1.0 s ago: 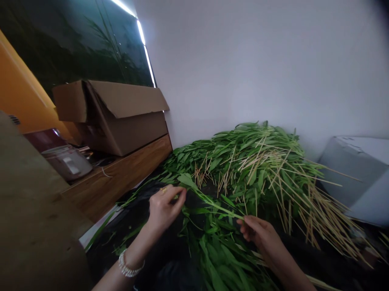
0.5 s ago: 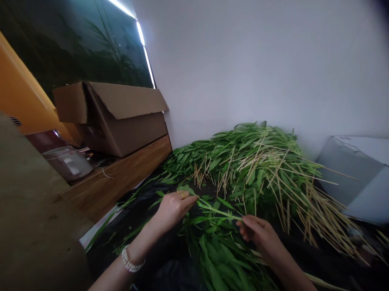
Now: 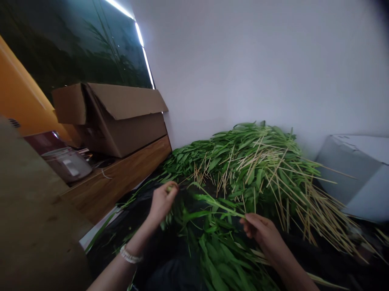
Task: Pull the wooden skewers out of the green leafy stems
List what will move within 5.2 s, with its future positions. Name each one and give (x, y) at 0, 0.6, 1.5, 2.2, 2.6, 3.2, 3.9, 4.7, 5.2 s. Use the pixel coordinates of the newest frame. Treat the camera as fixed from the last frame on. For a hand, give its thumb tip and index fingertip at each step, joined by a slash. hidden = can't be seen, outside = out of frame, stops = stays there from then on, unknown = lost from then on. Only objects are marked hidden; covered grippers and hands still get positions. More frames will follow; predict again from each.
green leafy stem: (216, 204) (218, 207) (215, 216) (219, 213) (220, 218) (221, 213) (232, 219) hidden hidden
left hand: (175, 189)/(179, 192) (203, 205)/(207, 202) (205, 214)/(203, 216) (184, 181)/(187, 188) (215, 218)/(217, 218) (196, 193)/(199, 196) (229, 222)/(230, 219) (223, 200)/(228, 204) (268, 290)/(279, 269)
right hand: (243, 214)/(239, 224) (240, 215)/(235, 224) (236, 219)/(234, 233) (240, 216)/(238, 229) (237, 219)/(235, 231) (239, 218)/(236, 230) (238, 216)/(236, 230) (268, 203)/(261, 209) (265, 205)/(260, 210)

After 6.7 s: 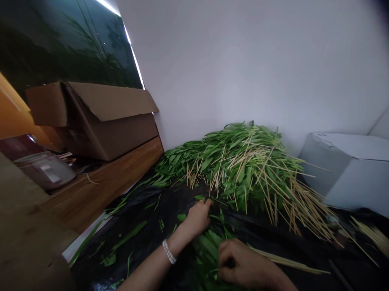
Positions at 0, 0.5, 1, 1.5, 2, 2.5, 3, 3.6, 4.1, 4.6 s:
left hand: (207, 219)/(212, 207) (201, 201)/(210, 193) (197, 196)/(202, 194) (209, 230)/(204, 212) (194, 216)/(196, 213) (198, 212)/(199, 207) (224, 221)/(217, 212) (209, 216)/(207, 211) (203, 211)/(204, 209) (196, 215)/(195, 209)

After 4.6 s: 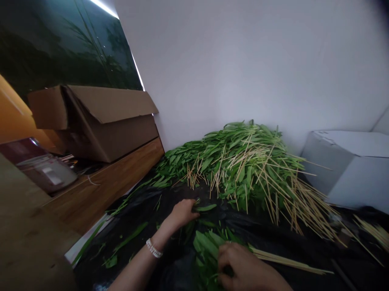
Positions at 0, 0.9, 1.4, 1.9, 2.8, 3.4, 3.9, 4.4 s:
long green leaf: (131, 235) (131, 235) (131, 235) (131, 235) (131, 235) (125, 241) (118, 247) hidden
handful of green leaf scraps: (204, 208) (193, 215) (193, 214) (195, 209) hidden hidden hidden hidden
left hand: (197, 215)/(196, 209) (183, 235)/(180, 218) (192, 212)/(188, 203) (186, 207)/(188, 202) unknown

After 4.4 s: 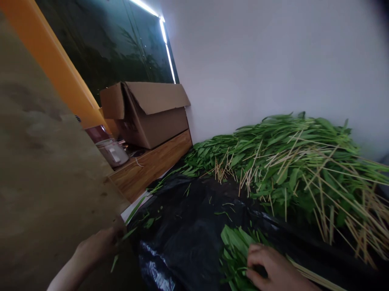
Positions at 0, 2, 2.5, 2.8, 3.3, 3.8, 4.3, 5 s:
green leafy stem: hidden (169, 174) (168, 169) (157, 156) (220, 166) (230, 176) (237, 190) (278, 196)

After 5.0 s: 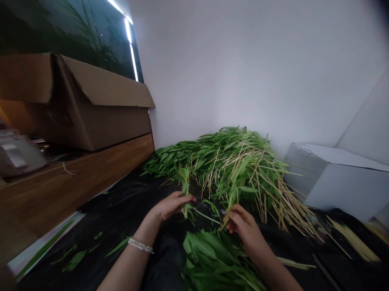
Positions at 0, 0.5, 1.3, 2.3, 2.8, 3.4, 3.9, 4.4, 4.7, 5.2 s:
green leafy stem: (233, 192) (214, 191) (217, 198) (214, 204) (211, 206) (215, 207) (216, 211) (215, 209) (213, 210) (218, 206)
left hand: (193, 195)/(195, 200) (198, 191)/(197, 195) (204, 196)/(206, 200) (205, 203)/(210, 201) (198, 201)/(200, 203) (207, 205)/(207, 202) (210, 212)/(213, 210) (207, 210)/(209, 211) (204, 209)/(207, 212) (183, 185)/(188, 192)
right hand: (227, 211)/(228, 217) (224, 215)/(220, 217) (227, 208)/(226, 215) (232, 209)/(230, 209) (229, 213)/(226, 212) (230, 211)/(228, 210) (228, 213)/(225, 210) (232, 214)/(224, 210) (227, 216)/(223, 218) (227, 211)/(226, 218)

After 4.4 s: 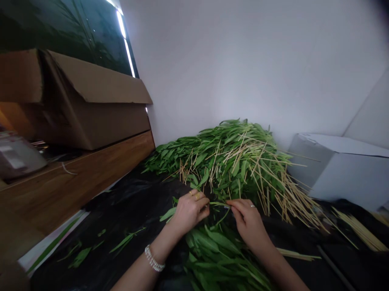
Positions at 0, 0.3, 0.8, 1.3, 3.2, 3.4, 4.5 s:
green leafy sprig: hidden hidden hidden hidden (190, 198) (190, 198) (226, 183)
left hand: (208, 205)/(210, 205) (205, 204)/(208, 206) (183, 181)/(188, 187) (208, 199)/(209, 194) unknown
right hand: (233, 208)/(225, 204) (228, 210)/(225, 212) (228, 205)/(227, 212) (227, 207)/(226, 214) (227, 206)/(222, 212) (227, 207)/(222, 212) (226, 205)/(226, 206)

